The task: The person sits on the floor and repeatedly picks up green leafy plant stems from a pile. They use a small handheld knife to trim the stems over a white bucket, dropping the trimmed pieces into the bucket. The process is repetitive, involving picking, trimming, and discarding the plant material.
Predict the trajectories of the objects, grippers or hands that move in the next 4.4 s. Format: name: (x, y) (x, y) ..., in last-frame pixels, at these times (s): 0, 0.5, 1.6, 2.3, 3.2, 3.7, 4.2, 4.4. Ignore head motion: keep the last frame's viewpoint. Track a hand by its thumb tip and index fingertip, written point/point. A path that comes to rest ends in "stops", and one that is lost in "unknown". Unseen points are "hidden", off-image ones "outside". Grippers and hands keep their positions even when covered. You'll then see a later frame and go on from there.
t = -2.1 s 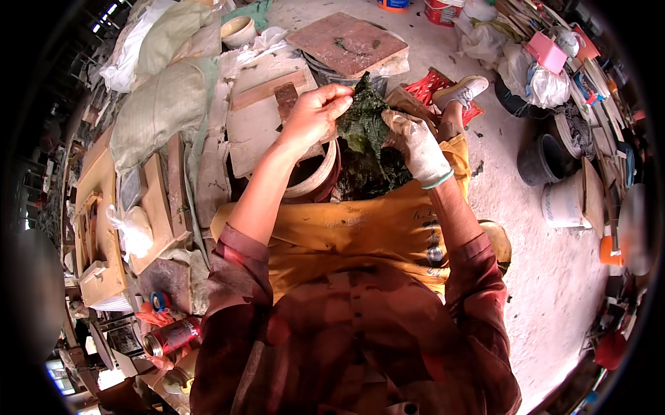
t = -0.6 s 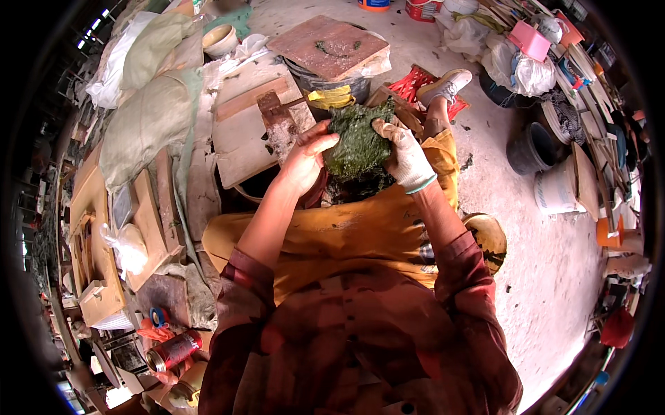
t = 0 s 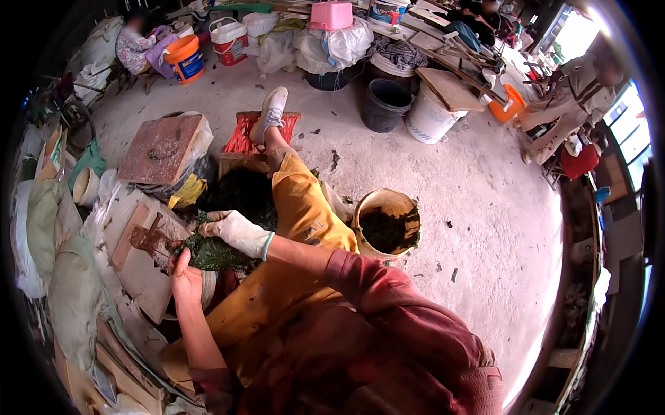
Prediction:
dark green seaweed sheet: (211, 252) (219, 270) (207, 261) (183, 257) (170, 159) (187, 165) (176, 103) (184, 125)
left hand: (184, 251)/(182, 239) (198, 258)/(196, 250) (185, 252)/(187, 254) (157, 249)/(155, 252) (206, 279)/(199, 274) (230, 288)/(231, 286) (241, 293)/(239, 291) (228, 272)/(225, 272)
right hand: (201, 228)/(201, 232) (203, 246)/(201, 237) (203, 246)/(203, 245) (171, 237)/(184, 234) (145, 108)/(141, 116) outside/(177, 1) (157, 34)/(148, 46) (186, 106)/(184, 106)

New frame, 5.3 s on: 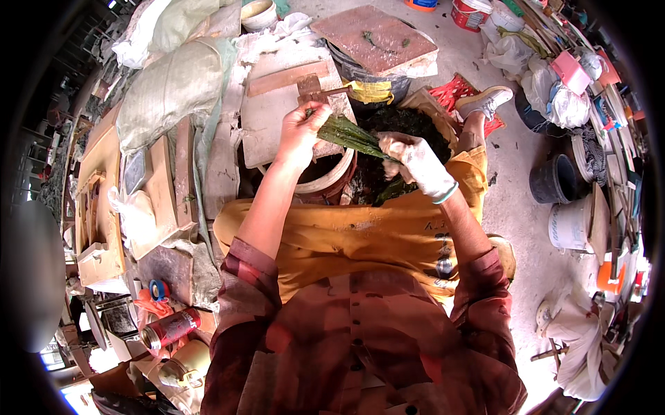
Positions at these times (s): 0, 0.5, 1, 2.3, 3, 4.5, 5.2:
dark green seaweed sheet: (353, 136) (374, 157) (389, 166) (352, 154) (354, 160) (376, 160) (368, 164)
left hand: (327, 107)/(327, 112) (313, 128)/(312, 132) (381, 153)/(374, 162) (345, 122)/(350, 122) (363, 136)/(359, 143) (369, 153)/(377, 159) (376, 134)/(381, 150)
right hand: (392, 139)/(377, 142) (409, 148)/(404, 161) (412, 141)/(399, 147) (374, 160)/(359, 167) (366, 179)/(376, 189) (385, 150)/(376, 168) (380, 167)/(378, 167)

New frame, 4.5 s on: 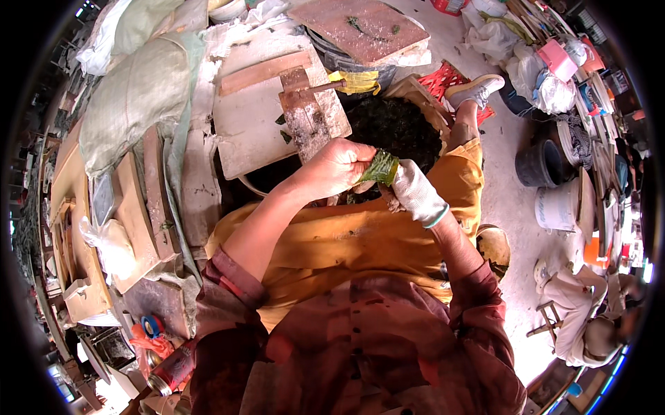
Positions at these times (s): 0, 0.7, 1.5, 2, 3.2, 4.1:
dark green seaweed sheet: (380, 167) (373, 172) (371, 171) (367, 164) (356, 143) (324, 118)
left hand: (373, 159)/(382, 166) (382, 138)/(384, 154) (374, 175)/(384, 173) (357, 161)/(353, 153) (348, 145)/(346, 124) (288, 127)/(282, 128)
right hand: (392, 157)/(379, 174) (389, 177)/(383, 174) (396, 155)/(377, 168) (370, 154)/(354, 172) (366, 143)/(362, 157) (345, 116)/(351, 119)

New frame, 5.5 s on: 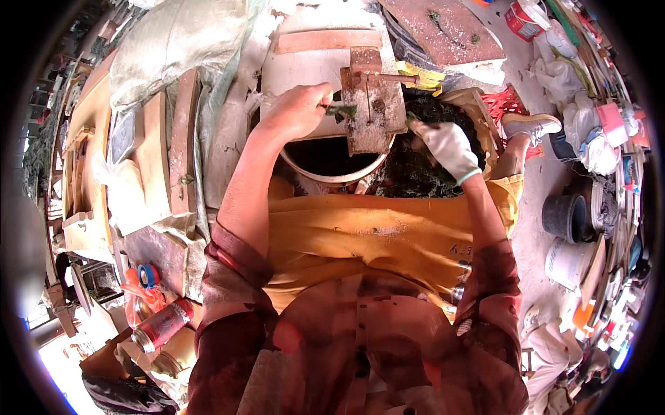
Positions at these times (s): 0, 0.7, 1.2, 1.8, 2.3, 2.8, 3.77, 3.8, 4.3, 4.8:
dark green seaweed sheet: (414, 120) (416, 157) (405, 155) (394, 148) (414, 181) (411, 164) (416, 148) (414, 148) (383, 116) (419, 133)
left hand: (317, 111)/(321, 108) (404, 131)/(403, 139) (368, 101)/(362, 99) (380, 116)/(392, 113) (407, 178)/(423, 175) (407, 167)/(408, 155) (398, 127)/(401, 115) (405, 133)/(411, 115) (356, 113)/(350, 108) (339, 126)/(322, 130)
right hand: (418, 131)/(422, 134) (455, 135)/(414, 147) (434, 163)/(419, 168) (424, 172)/(413, 165) (416, 175)/(388, 199) (425, 156)/(399, 174) (434, 164)/(424, 172) (432, 165)/(423, 172) (406, 128)/(405, 128) (424, 121)/(416, 132)

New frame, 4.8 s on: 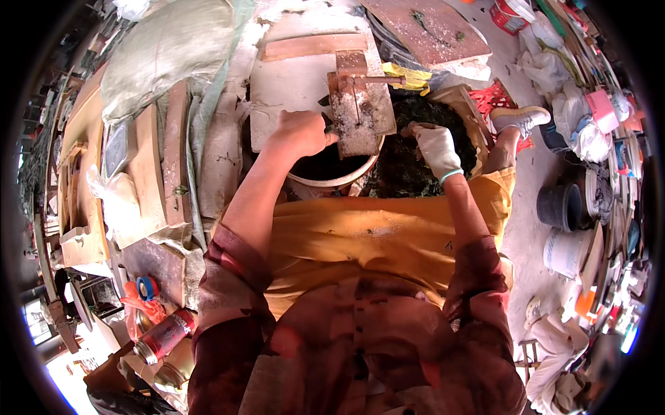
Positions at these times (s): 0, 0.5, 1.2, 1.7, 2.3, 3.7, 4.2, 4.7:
dark green seaweed sheet: (407, 133) (379, 152) (401, 179) (404, 163) (400, 157) hidden hidden hidden
left hand: (327, 131)/(310, 136) (373, 119)/(376, 126) (396, 180)/(406, 168) (392, 164)/(386, 161) (396, 160)/(409, 134) (348, 124)/(337, 120) (350, 127)/(346, 120) (361, 132)/(357, 125)
right hand: (411, 120)/(404, 132) (387, 169)/(378, 176) (401, 159)/(378, 171) (415, 160)/(410, 178) (406, 161)/(398, 166) (512, 257)/(517, 253) (439, 171)/(446, 169) (476, 130)/(463, 123)

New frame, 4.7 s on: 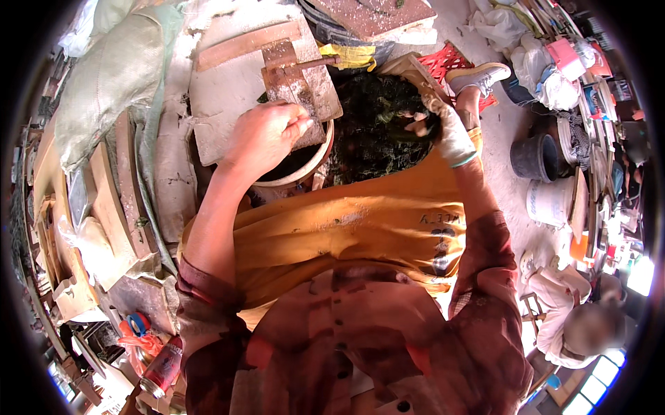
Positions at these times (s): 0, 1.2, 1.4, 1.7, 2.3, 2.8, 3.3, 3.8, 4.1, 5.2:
long green seaweed strip: (414, 121) (431, 104) (449, 152) (406, 134) (344, 165) (342, 135) (331, 142) (359, 159) (360, 168) (360, 154)
left hand: (306, 122)/(301, 116) (311, 111)/(312, 108) (362, 140)/(361, 112) (393, 170)/(391, 141) (353, 145)/(348, 145) (287, 92)/(281, 105) (317, 102)/(319, 105) (358, 167)/(370, 170) (350, 163)/(347, 157) (343, 135)/(337, 139)
right hand: (432, 99)/(418, 93) (506, 108)/(484, 103) (494, 116)/(466, 102) (465, 111)/(431, 89) (384, 114)/(346, 128) (375, 142)/(360, 146) (351, 163)/(348, 162) (384, 139)/(363, 142) (355, 155)/(335, 180) (385, 144)/(363, 144)

